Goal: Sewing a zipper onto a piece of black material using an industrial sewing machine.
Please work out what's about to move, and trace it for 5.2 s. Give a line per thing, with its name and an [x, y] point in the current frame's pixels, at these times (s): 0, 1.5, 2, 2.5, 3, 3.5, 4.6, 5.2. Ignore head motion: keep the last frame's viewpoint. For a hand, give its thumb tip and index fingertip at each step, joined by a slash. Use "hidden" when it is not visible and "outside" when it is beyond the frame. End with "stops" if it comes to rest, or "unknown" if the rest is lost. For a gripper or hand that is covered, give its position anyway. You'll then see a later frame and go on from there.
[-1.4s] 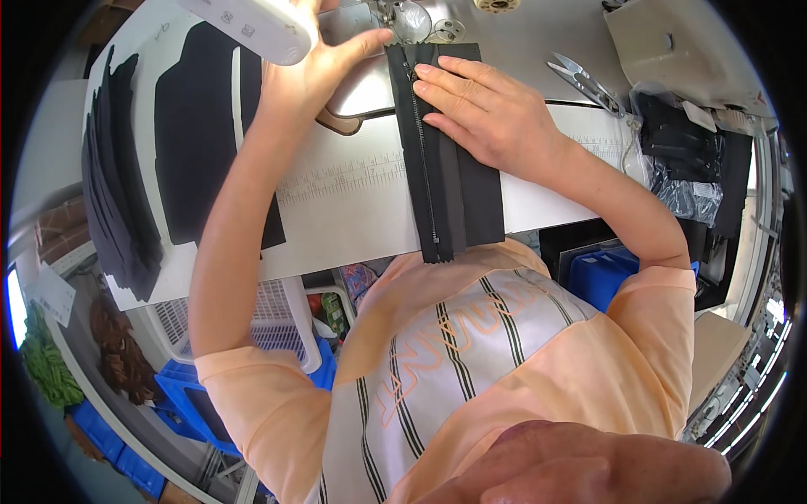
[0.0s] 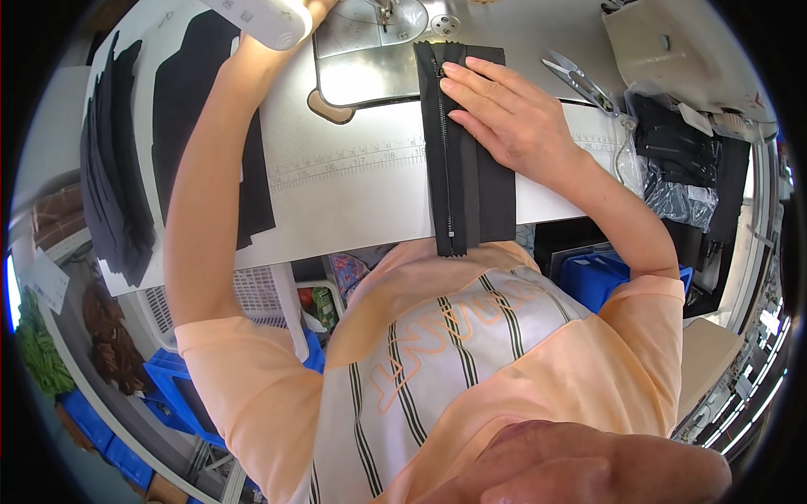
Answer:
black zipper with fabric strip: [464, 151] [467, 148] [518, 158] [517, 163] [475, 179] [477, 174] stops
black fabric panel with slot: [187, 107] [216, 165] [328, 175] [354, 141] [362, 144] [360, 150] [359, 157] [357, 157]
left hand: [337, 8]/[329, 5] [262, 276]/[248, 245] [359, 287]/[365, 267] [397, 236]/[409, 204] [389, 270]/[411, 226] [388, 273]/[408, 225] [390, 257]/[411, 232] [388, 254]/[411, 231]
right hand: [453, 114]/[449, 85] [461, 114]/[453, 85] [517, 123]/[512, 93] [517, 121]/[515, 93] [442, 113]/[431, 82] [444, 108]/[429, 79] [448, 104]/[425, 67] [451, 102]/[428, 66]

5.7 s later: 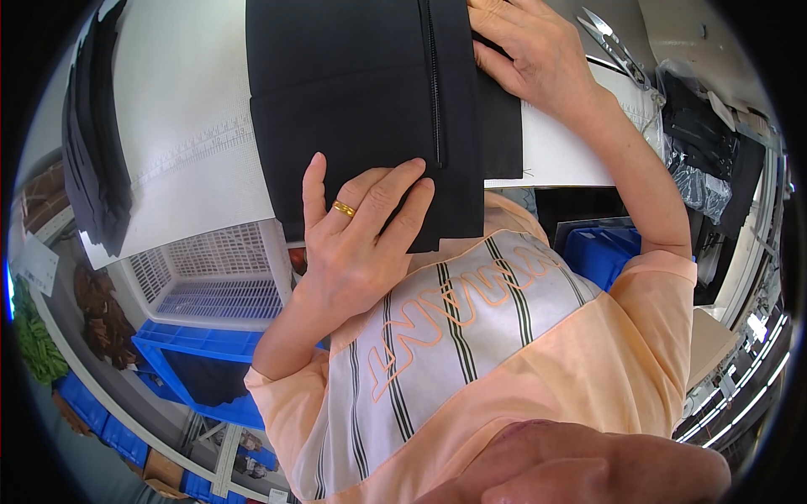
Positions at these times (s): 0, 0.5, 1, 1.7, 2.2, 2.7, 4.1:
black fabric panel with slot: [363, 94] [363, 92] [366, 90] [366, 82] [378, 104] stops
left hand: [391, 212]/[421, 184] [396, 212]/[418, 185] [394, 231]/[421, 182] [410, 195]/[416, 136] [412, 30]/[414, 3] [407, 28]/[413, 1] [418, 49]/[414, 5]
right hand: [470, 48]/[446, 3] [472, 49]/[448, 5] [469, 51]/[449, 7] [462, 48]/[449, 15] [462, 51]/[445, 13] [461, 53]/[445, 15] [454, 47]/outside

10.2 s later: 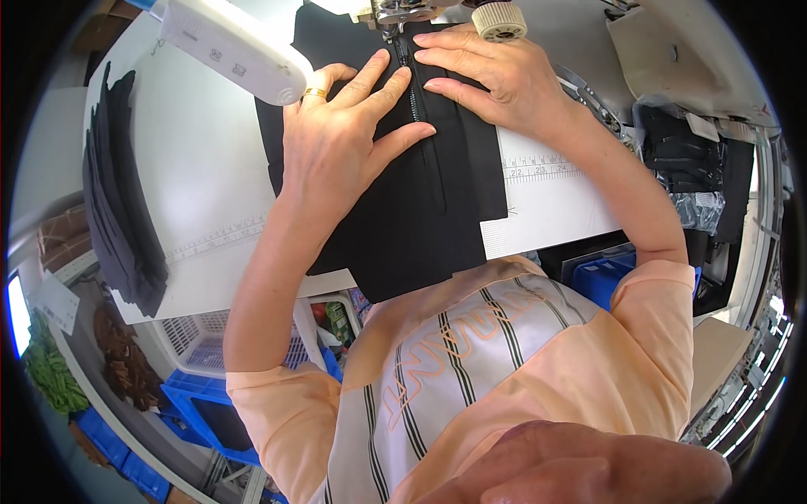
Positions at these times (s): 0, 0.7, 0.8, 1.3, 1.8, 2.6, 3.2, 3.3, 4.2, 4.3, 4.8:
black zipper with fabric strip: [482, 141] [480, 129] [481, 131] [478, 129] [479, 128] [477, 131] [466, 102] [471, 112] [445, 124] [447, 127] [453, 132]
black fabric panel with slot: [385, 170] [381, 153] [382, 155] [382, 152] [381, 150] [378, 156] [355, 123] [353, 130] [397, 145] stops
left hand: [419, 128]/[401, 75] [416, 111]/[396, 62] [413, 111]/[395, 61] [414, 110]/[395, 59] [412, 106]/[397, 64] [412, 108]/[392, 64] [420, 249]/[398, 159] [438, 271]/[408, 189] [381, 165]/[392, 132] [381, 166]/[391, 133] [353, 172]/[385, 124]
right hand: [432, 86]/[422, 54] [433, 72]/[432, 42] [435, 72]/[432, 41] [432, 70]/[430, 37] [405, 24]/[421, 12] [454, 62]/[418, 34] [488, 209]/[467, 191] [478, 214]/[456, 202] [430, 197]/[427, 185] [433, 200]/[428, 191] [440, 212]/[433, 198]

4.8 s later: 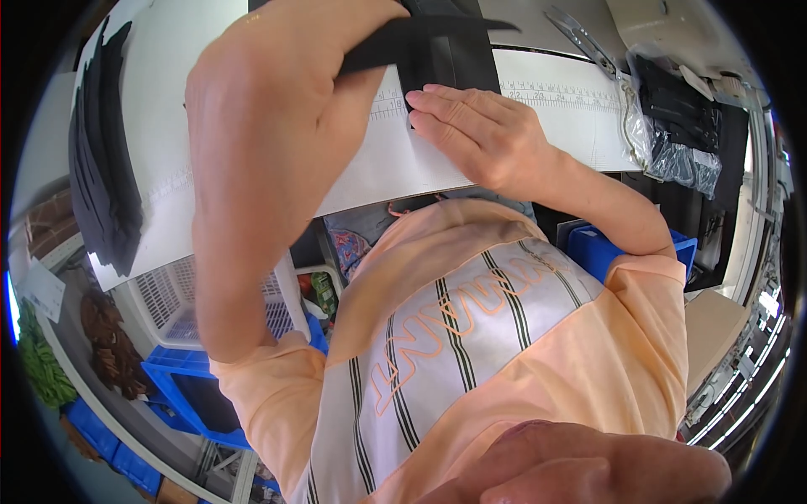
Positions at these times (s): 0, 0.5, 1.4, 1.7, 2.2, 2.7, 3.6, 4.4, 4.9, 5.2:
black zipper with fabric strip: [449, 57] [469, 45] [471, 43] [470, 43] [471, 49] [465, 28] [462, 20] outside outside outside
black fabric panel with slot: [397, 35] [354, 56] [356, 56] [356, 56] [355, 58] [354, 57] [366, 63] [374, 24] outside outside
left hand: [347, 58]/[385, 10] [386, 161]/[406, 118] [397, 162]/[410, 125] [390, 163]/[415, 122] [397, 158]/[411, 125] [409, 178]/[414, 128] [386, 83]/[382, 32] [382, 41]/[376, 1] [380, 26]/outside [384, 34]/[380, 3]
right hand: [435, 137]/[428, 119] [437, 191]/[442, 160] [437, 191]/[436, 160] [439, 191]/[438, 162] [437, 188]/[436, 154] [458, 118]/[435, 96] [450, 131]/[426, 102] [440, 74]/[417, 39] [426, 42]/[409, 7] [423, 42]/[407, 7]

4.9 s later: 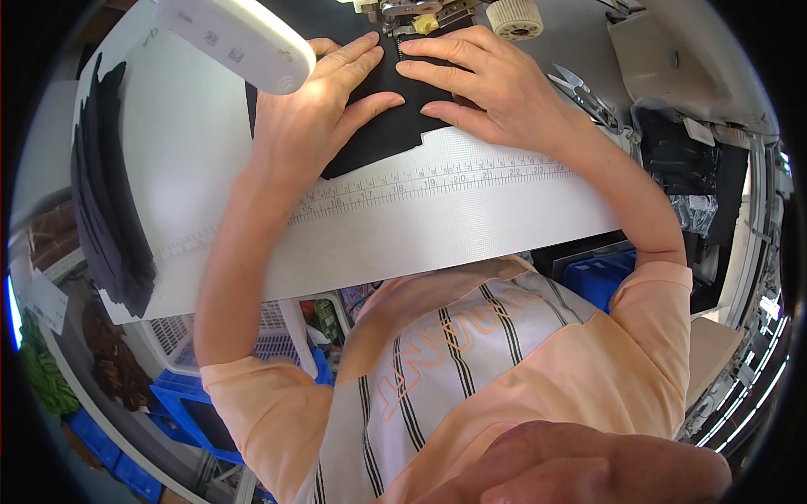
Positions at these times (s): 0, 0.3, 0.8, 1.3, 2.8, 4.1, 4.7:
black zipper with fabric strip: [456, 28] [456, 28] [455, 28] hidden hidden [475, 87] [484, 87]
black fabric panel with slot: [359, 31] [352, 32] [347, 34] [331, 19] [313, 14] [490, 34] [504, 29]
left hand: [381, 90]/[375, 52] [385, 99]/[380, 66] [394, 120]/[386, 74] [390, 93]/[381, 50] [385, 86]/[385, 51] [340, 77]/[358, 42] [353, 73]/[375, 55]
right hand: [428, 109]/[411, 71] [425, 110]/[409, 71] [426, 109]/[413, 70] [429, 87]/[420, 58] [422, 68]/[408, 41] unknown

